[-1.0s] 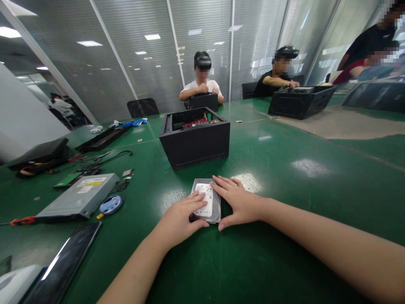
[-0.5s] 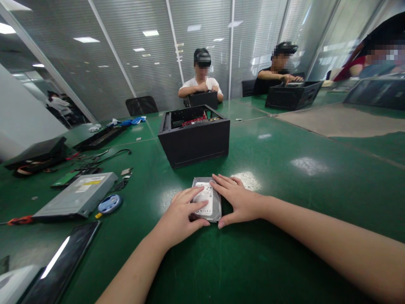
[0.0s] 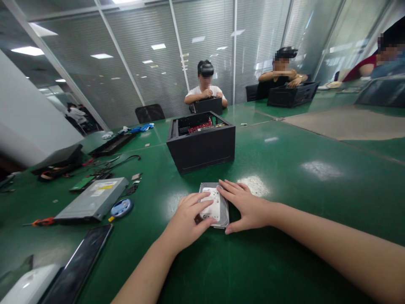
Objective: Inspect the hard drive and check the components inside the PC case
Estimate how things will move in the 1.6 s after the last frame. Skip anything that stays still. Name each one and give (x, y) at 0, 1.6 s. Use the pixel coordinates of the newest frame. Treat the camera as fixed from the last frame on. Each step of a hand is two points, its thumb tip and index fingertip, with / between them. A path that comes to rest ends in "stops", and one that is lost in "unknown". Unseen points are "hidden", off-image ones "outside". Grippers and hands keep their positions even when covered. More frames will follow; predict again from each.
silver hard drive: (214, 204) (156, 201)
left hand: (213, 221)/(215, 205) (168, 197)/(162, 190)
right hand: (229, 234)/(217, 187) (196, 134)/(204, 132)

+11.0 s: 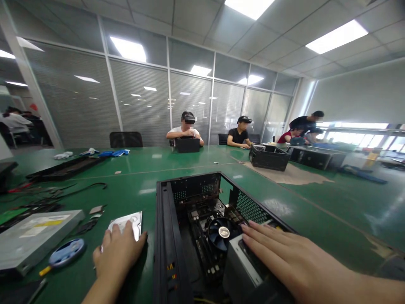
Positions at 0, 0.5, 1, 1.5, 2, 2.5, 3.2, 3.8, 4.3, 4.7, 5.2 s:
open black PC case: (218, 245) (187, 184) (185, 175) (189, 177) stops
black smartphone: (25, 293) (25, 293) (25, 293) (25, 293) (25, 293) outside outside outside outside stops
left hand: (141, 229)/(130, 222) (146, 231)/(129, 223) (145, 235)/(127, 228) (142, 226)/(126, 222) (34, 300)/outside outside outside outside unknown
right hand: (269, 299)/(239, 240) (191, 194)/(192, 173) (186, 182)/(188, 166) (207, 258)/(199, 232) (217, 232)/(211, 219) (213, 239)/(207, 228) (213, 241)/(207, 233) (213, 244)/(208, 239) (213, 244)/(209, 242) (213, 245)/(209, 243) (213, 243)/(208, 239)

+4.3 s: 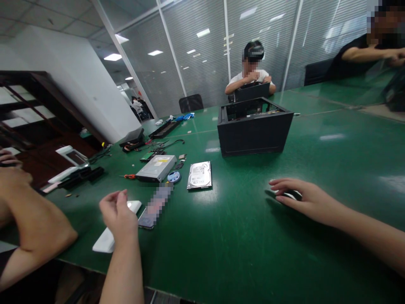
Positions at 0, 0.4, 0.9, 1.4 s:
right hand: (280, 198)/(274, 195) (280, 198)/(274, 195) (280, 197)/(273, 192) (264, 172)/(263, 156)

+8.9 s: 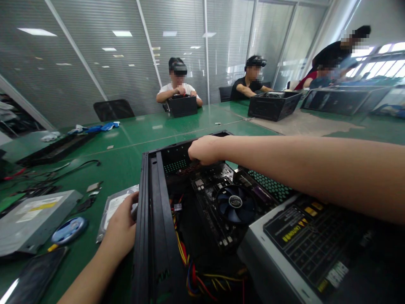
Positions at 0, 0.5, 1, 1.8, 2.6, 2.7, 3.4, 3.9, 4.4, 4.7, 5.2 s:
silver hard drive: hidden hidden hidden (121, 211) (123, 210) (124, 210) (146, 207) (180, 202) (180, 196) (188, 196) (189, 194)
open black PC case: (231, 228) (231, 228) (231, 228) (233, 236) (187, 146) (184, 141) (186, 138) stops
red expansion card: (193, 170) (193, 170) (194, 171) (194, 181) hidden hidden hidden hidden hidden hidden hidden
right hand: (203, 162)/(197, 161) (205, 165)/(198, 161) (209, 171)/(199, 162) outside/(238, 266) (195, 156)/(192, 136) (193, 148)/(194, 132) (199, 195)/(200, 174) (188, 216)/(190, 188) (200, 192)/(196, 184) (197, 202)/(195, 187) (198, 200)/(197, 184)

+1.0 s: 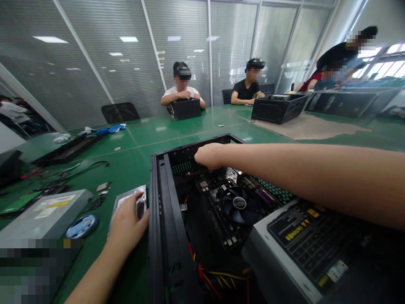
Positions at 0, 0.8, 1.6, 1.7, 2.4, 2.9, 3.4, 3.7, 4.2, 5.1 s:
silver hard drive: hidden (129, 209) (131, 208) (132, 208) (153, 206) (185, 201) (185, 196) (194, 196) stops
open black PC case: (239, 230) (237, 234) (191, 148) (189, 143) (191, 140) stops
red expansion card: (199, 172) (203, 181) hidden hidden hidden hidden hidden hidden hidden hidden
right hand: (213, 172)/(204, 164) outside/(244, 259) (200, 157)/(197, 138) (197, 149)/(199, 134) (204, 195)/(205, 175) (193, 215)/(195, 189) (205, 193)/(201, 185) (203, 202)/(200, 188) (203, 200)/(202, 185) (204, 198)/(200, 181)

